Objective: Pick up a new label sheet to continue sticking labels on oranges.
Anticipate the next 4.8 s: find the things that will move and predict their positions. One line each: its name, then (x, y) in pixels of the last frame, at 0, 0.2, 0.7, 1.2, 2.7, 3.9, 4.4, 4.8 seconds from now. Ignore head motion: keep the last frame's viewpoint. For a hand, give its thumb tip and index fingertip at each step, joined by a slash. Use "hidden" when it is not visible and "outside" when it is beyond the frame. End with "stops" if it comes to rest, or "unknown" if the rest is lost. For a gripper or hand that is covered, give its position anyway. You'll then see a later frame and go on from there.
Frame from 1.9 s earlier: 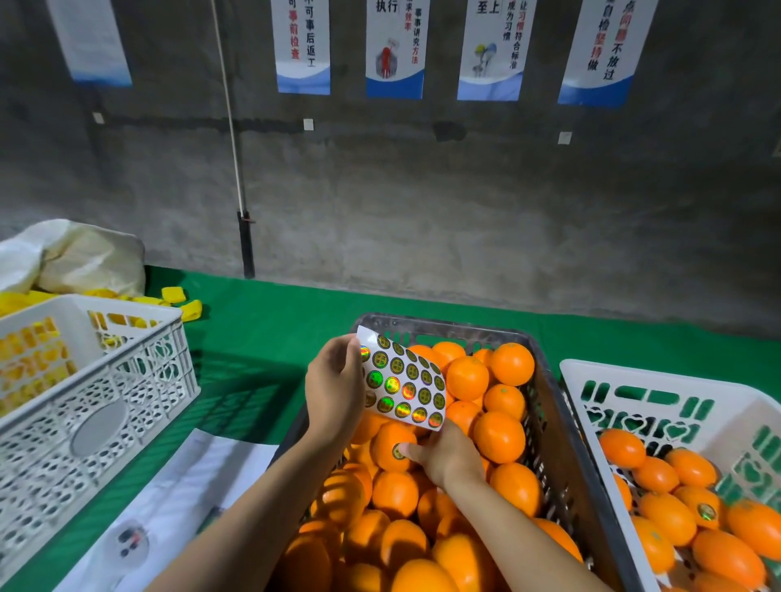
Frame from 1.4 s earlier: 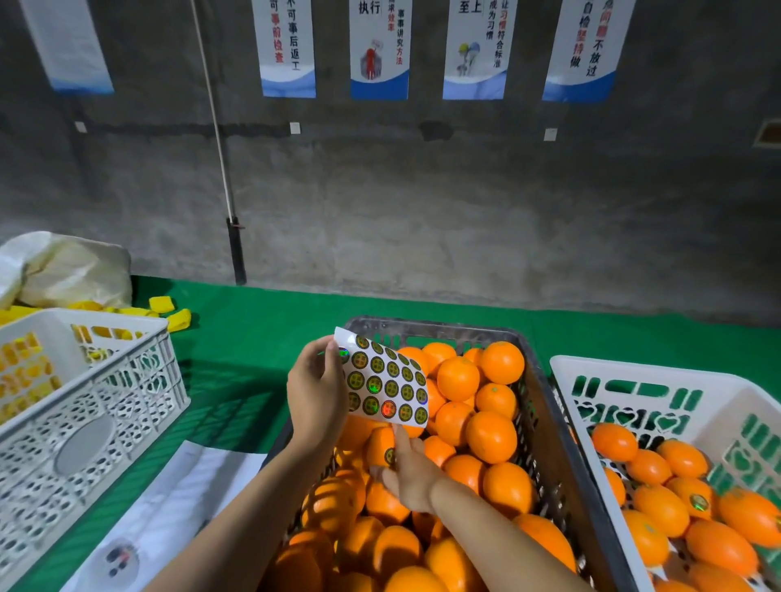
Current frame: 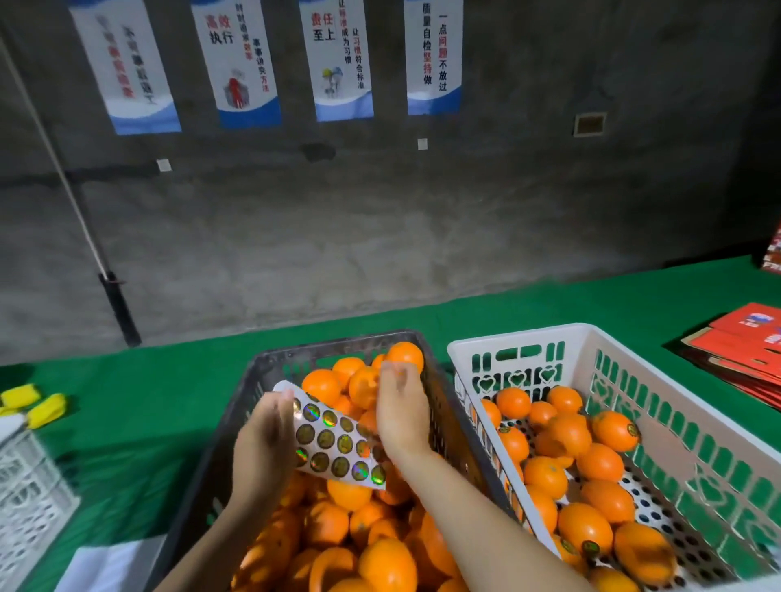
white sheet of round holographic labels: (332, 439) (310, 413) (320, 400) (315, 433) (296, 421) (299, 416) (313, 415) (317, 436)
orange: (407, 432) (407, 432) (407, 432) (407, 432) (399, 433) (426, 371) (482, 418) (482, 418)
left hand: (289, 396)/(290, 427) (288, 398)/(297, 422) (304, 409)/(309, 418) (298, 403)/(299, 414) (254, 390)/(251, 389) (255, 390)/(261, 395) (267, 390)/(278, 395) (279, 390)/(284, 395)
right hand: (391, 361)/(381, 376) (314, 414)/(320, 397) (314, 408)/(321, 384) (311, 407)/(314, 392) (406, 411)/(405, 387) (453, 368)/(402, 371) (401, 362)/(387, 374) (314, 414)/(321, 384)

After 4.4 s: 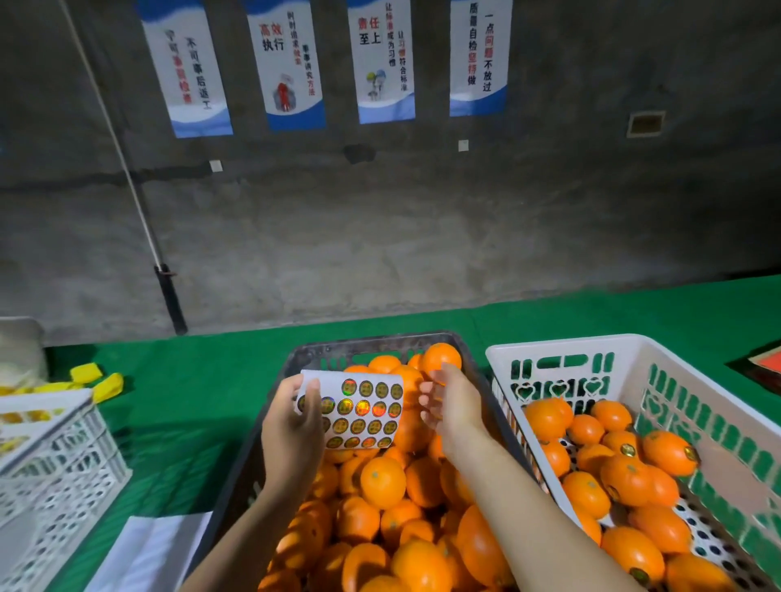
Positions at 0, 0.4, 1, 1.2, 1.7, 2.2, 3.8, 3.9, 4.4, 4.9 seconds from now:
white sheet of round holographic labels: (353, 409) (356, 430) (361, 430) (362, 436) (364, 444) (323, 387) (342, 399) (342, 399) (336, 392) (322, 376)
orange: (382, 482) (382, 482) (382, 482) (382, 482) (382, 482) (382, 482) (369, 488) (368, 488) (364, 472) (485, 368)
left hand: (310, 381)/(320, 387) (322, 382)/(326, 387) (364, 423)/(362, 413) (358, 413)/(358, 431) (354, 412)/(371, 422) (282, 389)/(296, 393) (297, 398)/(314, 401) (299, 398)/(315, 402) (290, 393)/(305, 393) (277, 386)/(291, 384)
right hand: (441, 363)/(426, 374) (354, 408)/(361, 380) (361, 421)/(385, 435) (366, 413)/(361, 404) (367, 404)/(364, 414) (405, 414)/(403, 429) (378, 454)/(391, 449) (363, 465)/(390, 449) (349, 487)/(382, 461) (501, 362)/(435, 373)

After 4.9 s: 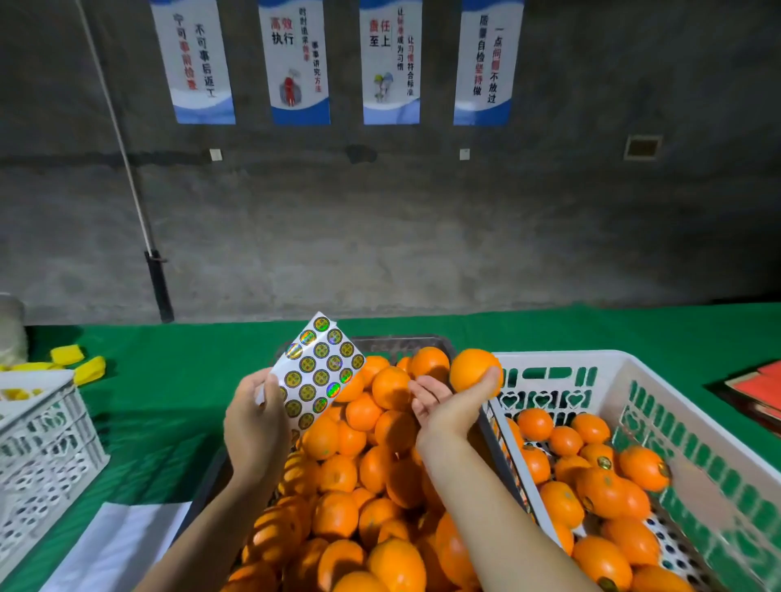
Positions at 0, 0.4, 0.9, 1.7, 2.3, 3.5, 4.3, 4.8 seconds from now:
white sheet of round holographic labels: (312, 371) (327, 378) (343, 419) (346, 430) (349, 440) (326, 472) (356, 426) (349, 447)
orange: (475, 372) (539, 468) stops
left hand: (266, 378)/(281, 377) (283, 382)/(298, 384) (322, 398)/(327, 416) (336, 404)/(335, 387) (336, 402)/(338, 406) (329, 407)/(337, 411) (298, 491)/(293, 495) (277, 509)/(270, 485)
right hand: (490, 368)/(424, 376) (452, 364)/(426, 372) (344, 411)/(347, 386) (351, 411)/(358, 381) (349, 413)/(353, 416) (341, 426)/(343, 433) (388, 384)/(389, 409) (370, 396)/(377, 422)

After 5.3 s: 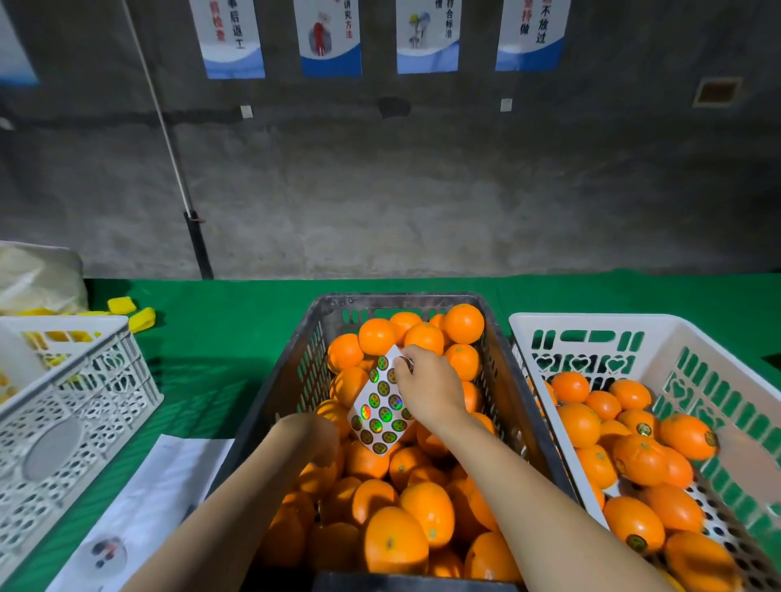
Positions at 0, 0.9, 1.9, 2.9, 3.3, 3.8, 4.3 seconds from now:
white sheet of round holographic labels: (382, 403) (391, 411) (354, 413) (358, 412) (364, 415) (364, 417) (374, 406)
orange: (317, 474) (316, 465) (325, 333) (467, 319) (579, 423) stops
left hand: (326, 448)/(320, 439) (335, 480)/(333, 444) (330, 327)/(303, 323) (386, 350)/(344, 315) (372, 333)/(352, 314) (355, 333)/(352, 319) (366, 368)/(347, 383)
right hand: (398, 355)/(400, 375) (402, 360)/(409, 380) (372, 371)/(360, 373) (483, 308)/(436, 321) (491, 314)/(467, 319) (370, 384)/(354, 373) (381, 359)/(379, 351)

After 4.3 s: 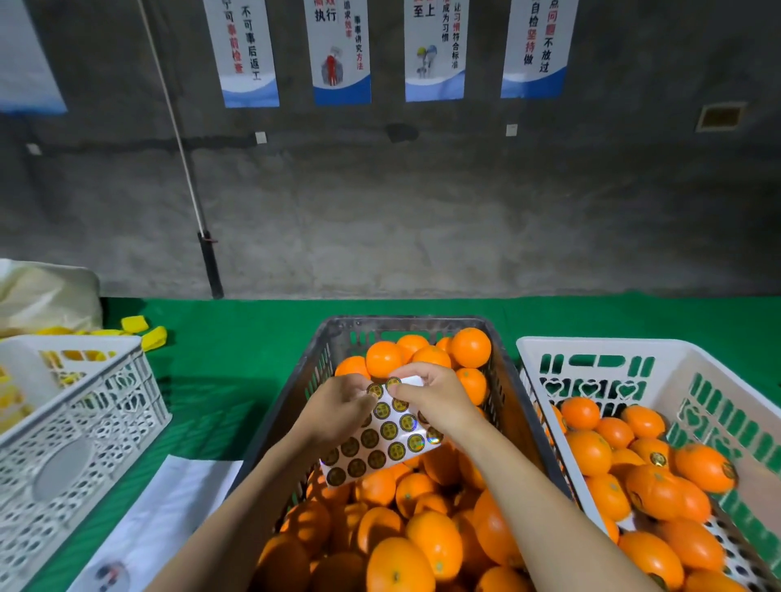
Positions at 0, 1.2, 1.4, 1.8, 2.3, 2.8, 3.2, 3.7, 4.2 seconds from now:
white sheet of round holographic labels: (381, 432) (360, 412) (362, 414) (364, 413) (361, 396) (360, 376) (369, 384) (374, 428) (380, 445)
orange: (379, 529) (379, 529) (379, 529) (379, 523) (381, 514) (505, 358) (552, 373) (644, 421) (644, 421)
round holographic label: hidden (366, 526) (369, 527) hidden hidden hidden (564, 375) hidden hidden
left hand: (373, 393)/(353, 408) (340, 387)/(340, 395) (341, 388)/(340, 393) (339, 386)/(338, 394) (330, 376)/(332, 392) (332, 367)/(334, 385) (340, 375)/(344, 396) (374, 387)/(365, 408) (369, 397)/(365, 416)
right hand: (387, 384)/(386, 376) (356, 518)/(350, 518) (360, 520)/(349, 511) (347, 537)/(355, 502) (346, 515)/(359, 482) (529, 364)/(469, 358) (537, 380)/(498, 350) (398, 377)/(388, 369) (387, 391)/(380, 392)

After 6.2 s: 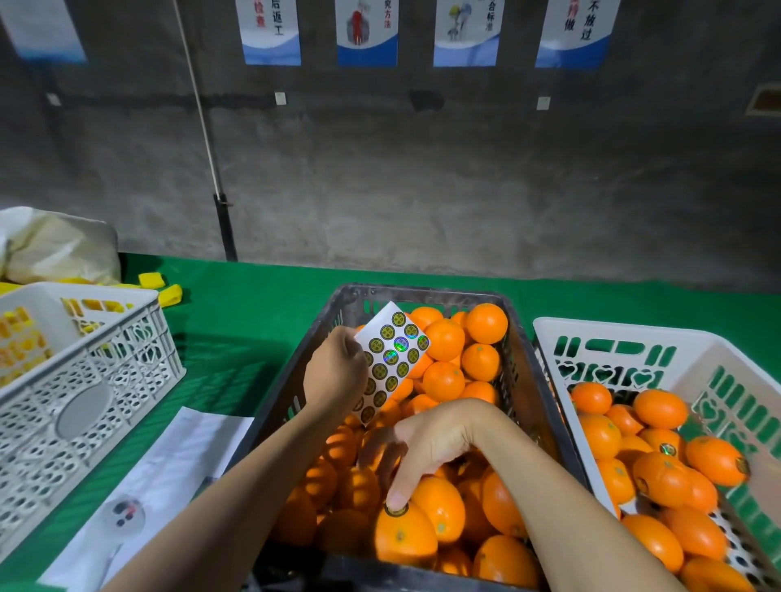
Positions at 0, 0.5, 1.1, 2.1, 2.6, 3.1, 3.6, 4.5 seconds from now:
white sheet of round holographic labels: (386, 358) (387, 361) (373, 332) (399, 368) (405, 361) (394, 381) (383, 405) (373, 408)
large orange: (405, 535) (396, 472) (386, 405) (772, 545) hidden hidden hidden hidden
round holographic label: (395, 508) hidden hidden outside hidden hidden hidden hidden
round holographic label: hidden hidden hidden hidden hidden (407, 332) (406, 353) (434, 320)
left hand: (348, 337)/(358, 344) (348, 338)/(358, 346) (335, 332)/(345, 334) (366, 338)/(376, 352) (373, 335)/(370, 342) (391, 340)/(392, 352) (381, 350)/(375, 374) (369, 358)/(365, 377)

